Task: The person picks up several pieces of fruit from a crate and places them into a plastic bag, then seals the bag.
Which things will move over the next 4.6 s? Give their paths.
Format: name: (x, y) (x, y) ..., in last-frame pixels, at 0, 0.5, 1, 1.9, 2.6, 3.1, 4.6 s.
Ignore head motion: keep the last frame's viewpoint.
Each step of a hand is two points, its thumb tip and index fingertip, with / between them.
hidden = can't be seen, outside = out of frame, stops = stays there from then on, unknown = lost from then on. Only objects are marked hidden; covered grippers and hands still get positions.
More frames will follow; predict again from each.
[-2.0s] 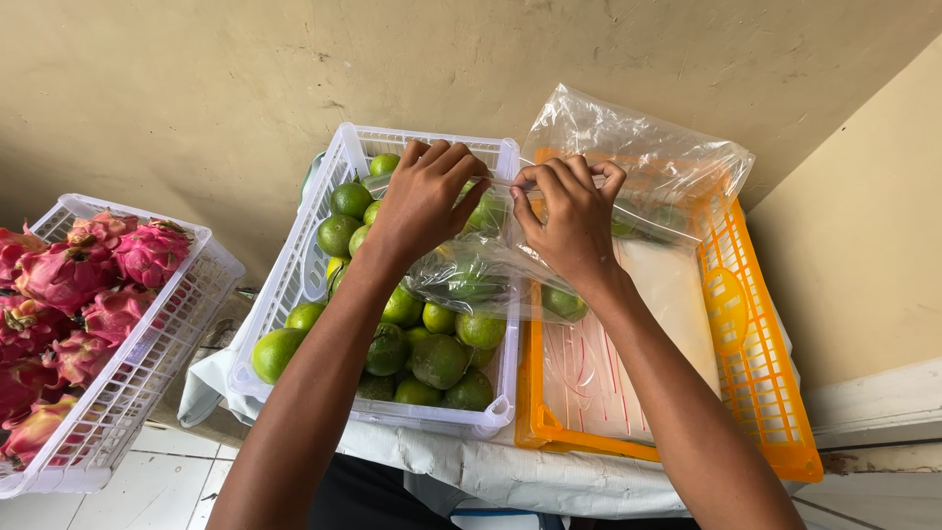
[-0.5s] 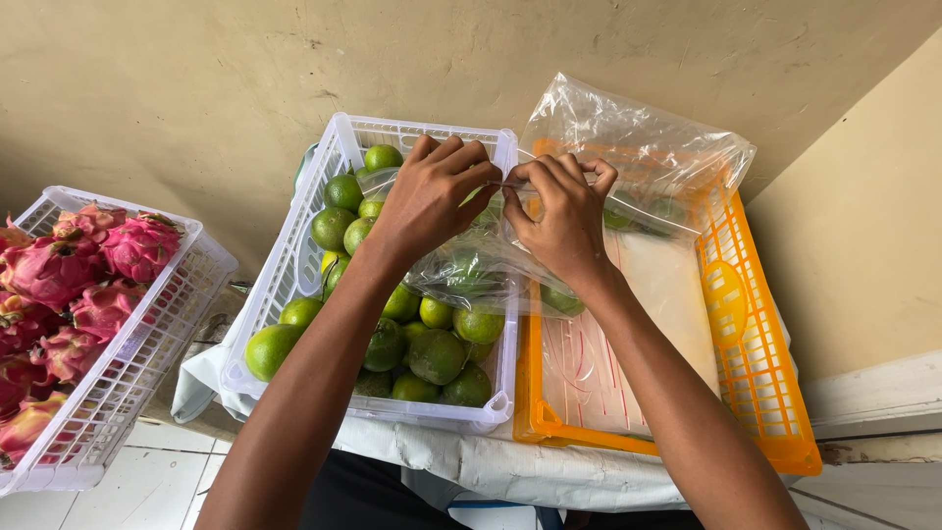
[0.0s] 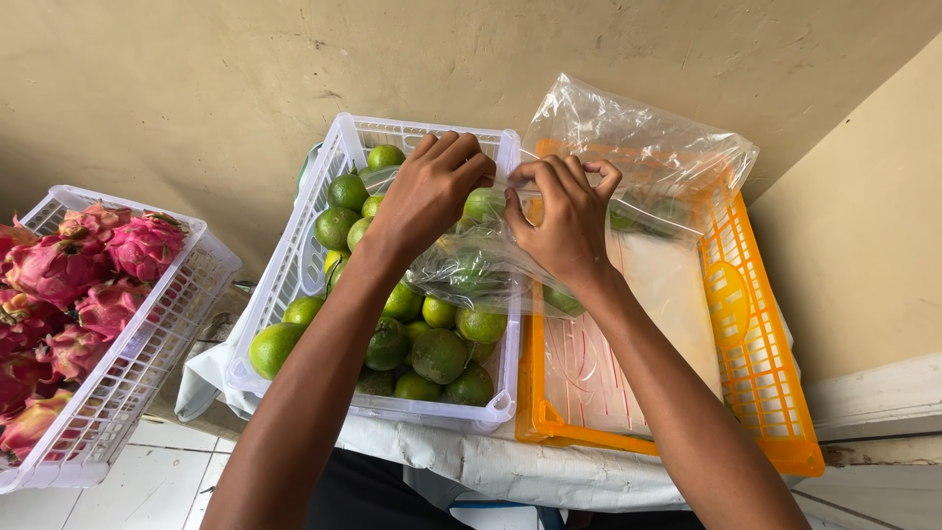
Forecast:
left hand: (496, 178)/(480, 182) (507, 177)/(486, 184) (490, 182)/(485, 165) (496, 182)/(486, 185) (489, 163)/(482, 165) (497, 186)/(497, 174) (500, 186)/(499, 162)

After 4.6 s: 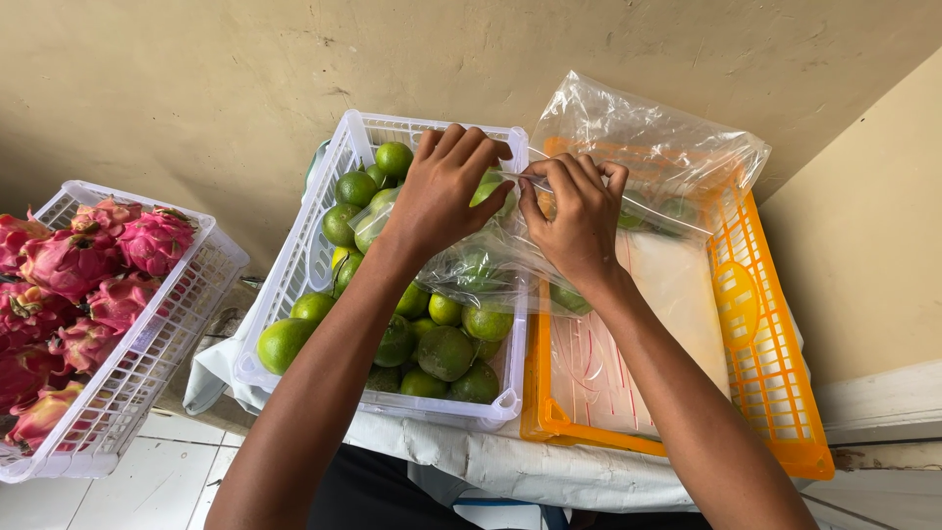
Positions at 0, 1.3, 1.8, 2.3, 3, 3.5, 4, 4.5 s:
left hand: (508, 184)/(507, 160) (508, 182)/(504, 159) (508, 179)/(503, 178) (500, 171)/(495, 170) (499, 175)/(496, 170) (508, 177)/(502, 178) (505, 163)/(495, 169) (509, 170)/(493, 170)
right hand: (525, 178)/(529, 178) (524, 180)/(527, 176) (521, 181)/(527, 181) (524, 179)/(532, 170) (526, 178)/(531, 175) (519, 181)/(526, 176) (520, 176)/(537, 158) (527, 173)/(532, 169)

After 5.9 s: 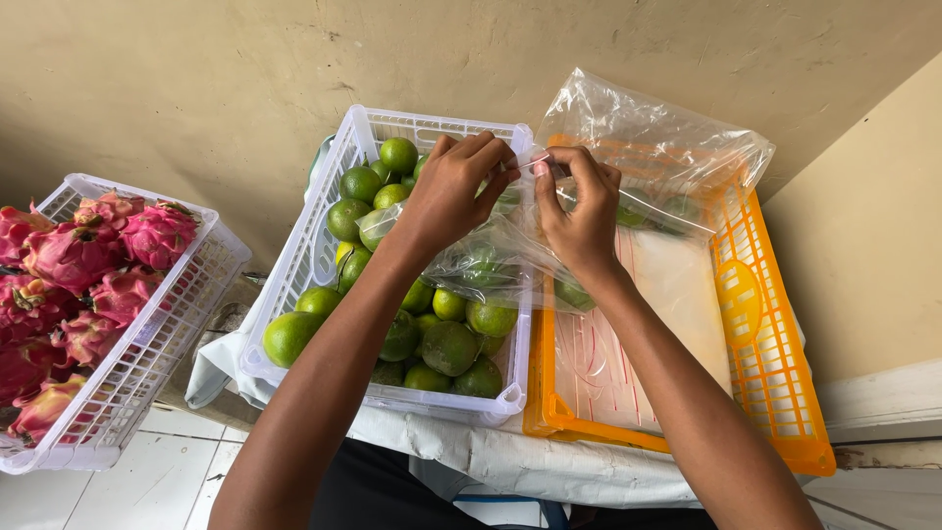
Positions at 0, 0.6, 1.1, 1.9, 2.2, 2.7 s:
left hand: (510, 177)/(508, 172) (525, 186)/(521, 179) (522, 183)/(521, 178) (523, 177)/(517, 154) (515, 165)/(498, 166) (506, 159)/(495, 158)
right hand: (543, 165)/(539, 163) (539, 168)/(535, 174) (537, 163)/(532, 164) (555, 148)/(554, 153) (514, 169)/(550, 140) (534, 158)/(550, 155)

